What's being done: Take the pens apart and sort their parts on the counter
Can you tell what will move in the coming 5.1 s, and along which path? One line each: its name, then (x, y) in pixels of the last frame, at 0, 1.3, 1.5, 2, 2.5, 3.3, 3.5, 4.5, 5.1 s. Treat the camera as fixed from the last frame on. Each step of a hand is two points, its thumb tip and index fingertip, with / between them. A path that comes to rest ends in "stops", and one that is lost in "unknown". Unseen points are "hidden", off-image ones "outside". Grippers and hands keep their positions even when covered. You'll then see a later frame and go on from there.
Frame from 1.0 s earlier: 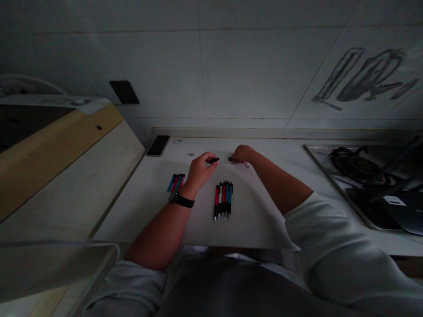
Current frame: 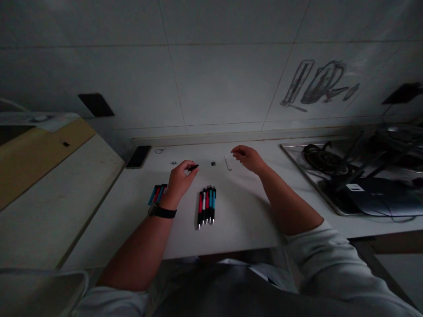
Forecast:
black pen grip section: (193, 167) (196, 170) (196, 171) (198, 171) (201, 173) (211, 171) (211, 172) (210, 172) (215, 167)
silver pen tip: hidden hidden hidden hidden hidden hidden (205, 171) (204, 170) (193, 162)
left hand: (198, 169)/(196, 166) (200, 172)/(199, 169) (200, 172)/(200, 170) (203, 174)/(202, 171) (205, 175)/(205, 173) (205, 173)/(205, 172) (204, 172)/(205, 172) (204, 171)/(205, 171) (191, 164)/(191, 163)
right hand: (235, 155)/(232, 154) (246, 157)/(245, 155) (245, 157)/(244, 156) (246, 157)/(245, 155) (241, 156)/(240, 154) (216, 170)/(216, 177) (215, 170)/(215, 178) (213, 172)/(214, 177) (218, 170)/(218, 168)

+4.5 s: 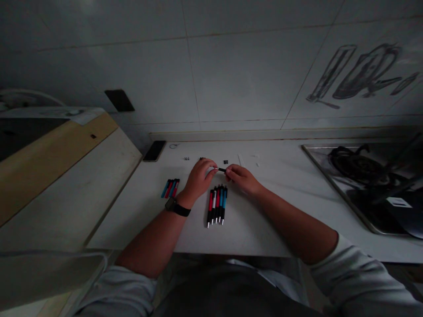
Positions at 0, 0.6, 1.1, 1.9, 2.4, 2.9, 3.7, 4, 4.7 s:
silver pen tip: (217, 168) (206, 159) (193, 156) hidden hidden hidden hidden hidden hidden
left hand: (217, 169)/(217, 169) (204, 161)/(203, 160) (191, 157)/(193, 157) (187, 159)/(189, 159) (187, 159)/(189, 158) (187, 160)/(191, 159) (187, 160)/(192, 158) (187, 161)/(192, 159) (206, 169)/(213, 158)
right hand: (226, 171)/(227, 175) (231, 169)/(231, 167) (228, 173)/(227, 170) (227, 176)/(225, 173) (227, 177)/(224, 174) (226, 178)/(224, 175) (227, 179)/(223, 177) (226, 180)/(223, 178) (226, 176)/(224, 174)

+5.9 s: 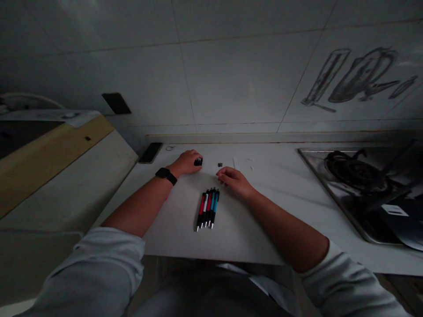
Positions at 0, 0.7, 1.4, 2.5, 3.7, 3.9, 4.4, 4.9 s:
light blue pen barrel: (216, 202) (216, 202) (216, 202) (218, 183) (214, 174) stops
black pen grip section: (213, 217) (213, 217) (213, 217) (227, 186) (228, 175) stops
left hand: (200, 167)/(203, 160) (199, 168)/(202, 161) (205, 157)/(208, 151) (215, 185)/(217, 178) (206, 173)/(207, 172) stops
right hand: (218, 176)/(218, 176) (218, 177)/(217, 177) (221, 191)/(218, 192) (224, 186)/(222, 181) (225, 176)/(223, 176) (227, 174)/(225, 169) (227, 177)/(226, 172) (226, 178)/(226, 174)

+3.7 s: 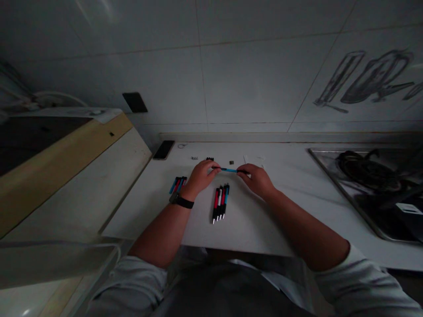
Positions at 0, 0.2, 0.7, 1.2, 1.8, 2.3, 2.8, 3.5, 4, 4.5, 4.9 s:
light blue pen barrel: (228, 170) (229, 168) (228, 168) (228, 169) (228, 170) (218, 161) (217, 172) (185, 186) stops
left hand: (219, 170)/(220, 169) (218, 168)/(219, 167) (217, 168)/(218, 167) (217, 167)/(218, 167) (218, 168)/(219, 168) (209, 160)/(210, 157) (215, 169)/(218, 164) (191, 174)/(193, 172) (193, 179)/(194, 178) (190, 179)/(190, 179) (202, 170)/(202, 169)

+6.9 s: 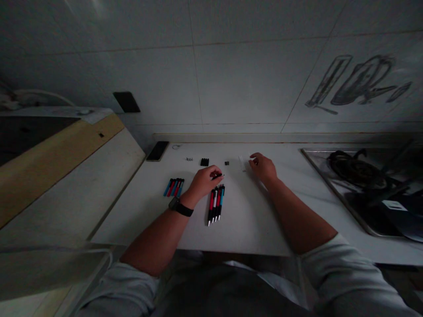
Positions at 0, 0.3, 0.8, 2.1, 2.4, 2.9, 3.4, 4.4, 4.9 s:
black pen grip section: (216, 176) (216, 176) (216, 177) (218, 176) (219, 175) (204, 164) stops
small metal pen spring: hidden hidden hidden hidden (226, 174) (234, 161) (230, 163) stops
left hand: (222, 178)/(221, 176) (222, 178)/(221, 176) (222, 178)/(221, 176) (223, 178)/(222, 176) (224, 177)/(223, 175) (209, 164)/(208, 163) (208, 164)/(207, 162) (208, 164)/(207, 162) (210, 167)/(209, 165)
right hand: (251, 161)/(250, 158) (249, 162)/(247, 161) (246, 167)/(244, 166) (230, 174)/(229, 172) (227, 175)/(226, 176) (237, 159)/(236, 159) (231, 162)/(232, 161) (218, 176)/(216, 176) (252, 155)/(250, 155)

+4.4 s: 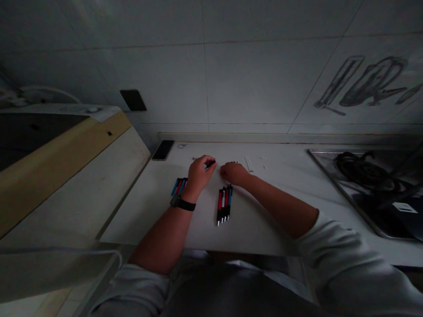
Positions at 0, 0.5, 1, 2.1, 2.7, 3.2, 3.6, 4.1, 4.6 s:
black pen grip section: (210, 164) (212, 166) (214, 169) (222, 173) (234, 171) (233, 172) (233, 170) (232, 171) (236, 185)
left hand: (215, 164)/(214, 162) (217, 167)/(216, 165) (219, 170)/(218, 167) (226, 175)/(227, 166) (231, 176)/(231, 170) (227, 171)/(227, 173) (226, 170)/(226, 171) (226, 170)/(227, 171) (222, 167)/(223, 168)
right hand: (224, 176)/(222, 176) (258, 156)/(256, 155) (269, 160)/(267, 159) (252, 162)/(249, 162) (239, 170)/(238, 175) (236, 174)/(235, 173) (236, 173)/(236, 171) (236, 173)/(235, 174) (233, 178)/(228, 177)

